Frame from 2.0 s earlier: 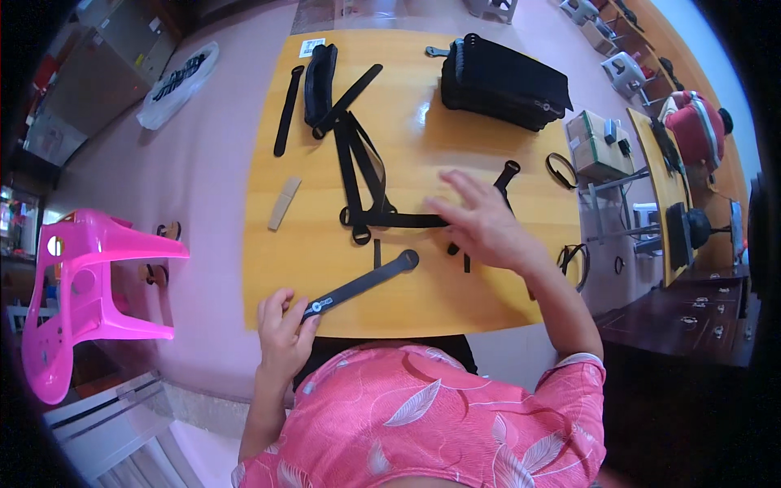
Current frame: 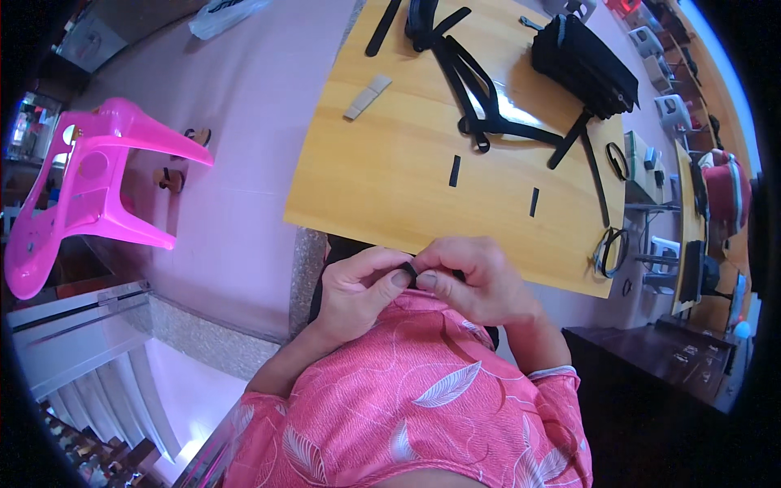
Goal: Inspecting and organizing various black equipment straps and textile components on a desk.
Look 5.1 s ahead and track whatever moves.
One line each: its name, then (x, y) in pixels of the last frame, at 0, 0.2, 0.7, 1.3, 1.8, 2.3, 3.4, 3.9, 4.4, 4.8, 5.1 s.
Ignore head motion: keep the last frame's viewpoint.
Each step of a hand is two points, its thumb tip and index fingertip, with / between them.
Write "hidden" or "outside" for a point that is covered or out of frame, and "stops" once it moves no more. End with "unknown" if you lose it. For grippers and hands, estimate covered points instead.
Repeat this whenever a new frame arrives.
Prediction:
black hook-and-loop strap with logo: (409, 273) (416, 280) (422, 281) (434, 277) (434, 263) (426, 254) (417, 244) (412, 245) (413, 246) (406, 254) (403, 272)
left hand: (404, 278)/(411, 262) (412, 285)/(418, 273) (419, 283)/(425, 273) (428, 275)/(431, 271) (430, 264)/(428, 259) (424, 264)/(419, 257) (408, 256)/(409, 253) (401, 253)/(408, 247) (401, 256)/(405, 255) (398, 257)/(392, 259) (396, 272)/(386, 284)
right hand: (423, 282)/(421, 271) (436, 288)/(426, 279) (441, 290)/(435, 284) (446, 284)/(446, 279) (454, 268)/(450, 266) (445, 264)/(439, 266) (431, 248)/(432, 257) (423, 248)/(417, 249) (425, 253)/(425, 262) (431, 258)/(432, 266) (433, 270)/(437, 274)

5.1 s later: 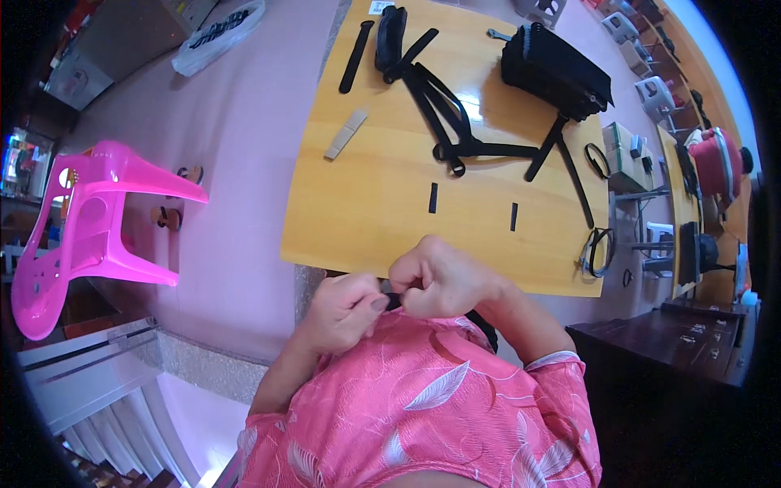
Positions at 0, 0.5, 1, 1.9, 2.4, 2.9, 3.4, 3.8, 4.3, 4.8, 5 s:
black hook-and-loop strap with logo: (389, 300) (339, 254) (370, 208) (478, 17) (488, 36) (479, 44) stops
black hook-and-loop strap with logo: hidden (360, 231) (446, 238) (544, 245) (538, 224) (498, 261) (455, 240) (470, 250) (477, 229) (484, 209) (481, 193)
left hand: (383, 301)/(376, 311) (323, 267)/(332, 274) (312, 271)/(296, 278) (467, 34)/(465, 32) (479, 65)/(472, 61) (427, 258)/(436, 260) (394, 251)/(402, 247) (416, 259)/(425, 251) (434, 235)/(443, 224) (413, 199)/(413, 197) (416, 181)/(416, 177)
right hand: (416, 296)/(420, 298) (360, 259)/(353, 228) unknown

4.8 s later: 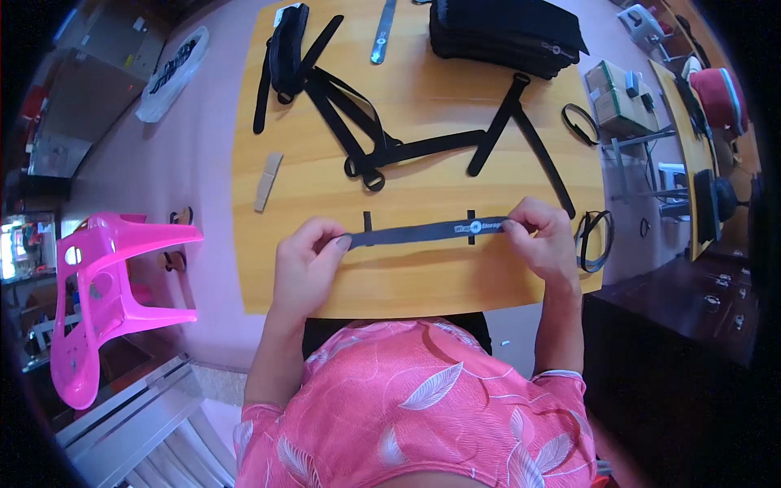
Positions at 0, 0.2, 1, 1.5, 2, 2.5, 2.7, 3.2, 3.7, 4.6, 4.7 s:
black hook-and-loop strap with logo: (425, 232) (425, 206) (427, 204) (427, 203) (429, 202) (427, 206) (426, 206) (425, 204) (442, 203) (418, 189) (418, 189)
black hook-and-loop strap with logo: (545, 159) (545, 159) (545, 159) (545, 159) (545, 159) (545, 159) (545, 159) (545, 159) (537, 145) (677, 146) (657, 205)
left hand: (340, 239)/(340, 236) (349, 211)/(351, 203) (353, 209)/(349, 208) (353, 209)/(350, 207) (351, 211)/(355, 200) (385, 254)/(379, 217) (388, 256)/(378, 216) (383, 258)/(371, 219) (390, 242)/(385, 213) (516, 160)/(507, 129) (516, 160)/(521, 129)
right hand: (509, 225)/(512, 228) (506, 204)/(509, 209) (507, 204)/(506, 207) (503, 202)/(505, 204) (500, 202)/(504, 204) (501, 201)/(507, 205) (517, 198)/(525, 192) (480, 241)/(494, 202) (538, 158)/(543, 146) (676, 109)/(670, 111) (668, 159)/(654, 158)

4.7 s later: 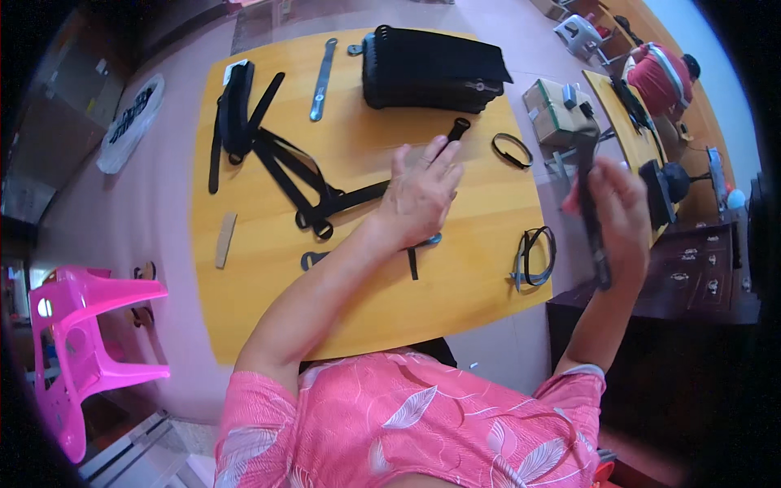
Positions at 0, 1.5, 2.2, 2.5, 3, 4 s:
black hook-and-loop strap with logo: (320, 259) (320, 259) (320, 259) (320, 259) (320, 259) (379, 258)
black hook-and-loop strap with logo: (591, 213) (367, 254) (370, 248) (372, 248) (356, 254) (616, 324)
left hand: (451, 196)/(454, 167) (309, 270)/(311, 271) (315, 287)/(316, 282) (326, 283)/(323, 279) (339, 291)/(339, 282) (366, 295)/(348, 259)
right hand: (593, 172)/(581, 173) (450, 234)/(446, 245) (448, 251)/(447, 251) (447, 251)/(447, 252) (389, 284)/(375, 258) (606, 308)/(608, 305)

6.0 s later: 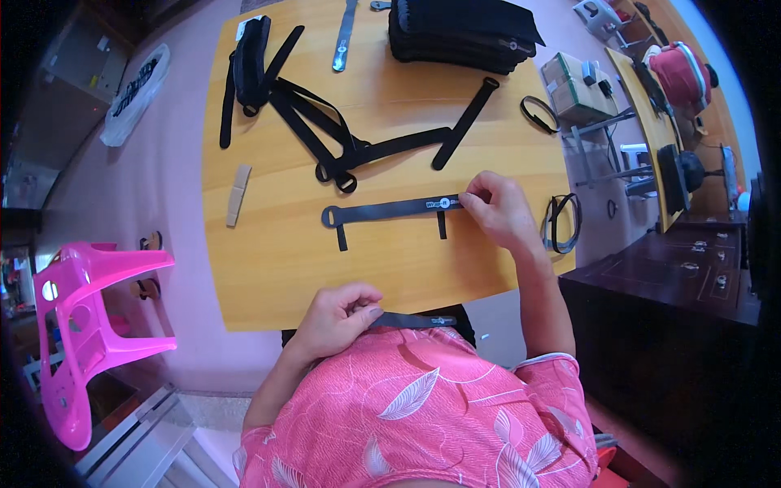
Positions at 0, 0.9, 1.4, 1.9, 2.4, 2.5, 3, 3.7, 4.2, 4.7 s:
black hook-and-loop strap with logo: (406, 321) (384, 286) (400, 226) (399, 213) stops
left hand: (378, 311)/(379, 302) (320, 285)/(317, 273) (324, 240)/(326, 241) (329, 229)/(327, 231) (328, 230)/(324, 233) (326, 230)/(322, 234) (321, 231)/(317, 236) (323, 230)/(319, 237) (324, 230)/(319, 238) (328, 235)/(305, 249)
right hand: (466, 198)/(474, 200) (451, 296)/(446, 287) (485, 215)/(483, 218) (481, 208)/(482, 216) (480, 210)/(481, 217) (479, 209)/(481, 216) (473, 211)/(474, 215) (473, 211)/(476, 214) stops

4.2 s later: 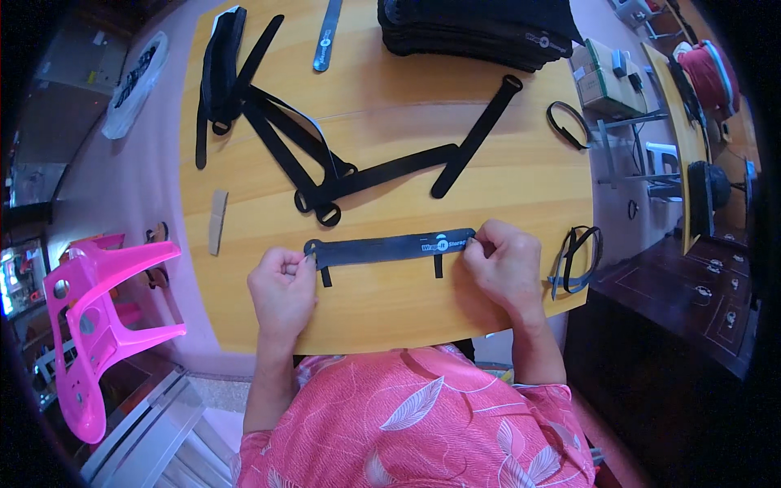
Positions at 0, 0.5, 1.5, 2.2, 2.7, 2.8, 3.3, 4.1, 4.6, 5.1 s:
black hook-and-loop strap with logo: (382, 173) (382, 173) (382, 173) (382, 173) (424, 157) (454, 148) (367, 193) (327, 250) (259, 458) (289, 360)
left hand: (310, 258)/(304, 267) (314, 263)/(291, 277) (339, 297)/(329, 258) (420, 231)/(431, 214) (411, 156)/(422, 145) (440, 157)/(442, 145) (451, 184)/(463, 184) (367, 307)/(368, 302) (259, 457)/(257, 466) (265, 365)/(259, 337)
right hand: (477, 242)/(482, 245) (481, 242)/(489, 245) (455, 274)/(468, 241) (441, 184)/(464, 164) (463, 160)/(472, 145) (475, 138)/(477, 133) (475, 136)/(473, 128) (313, 173)/(291, 161) (314, 168)/(289, 155) (290, 380)/(282, 345)

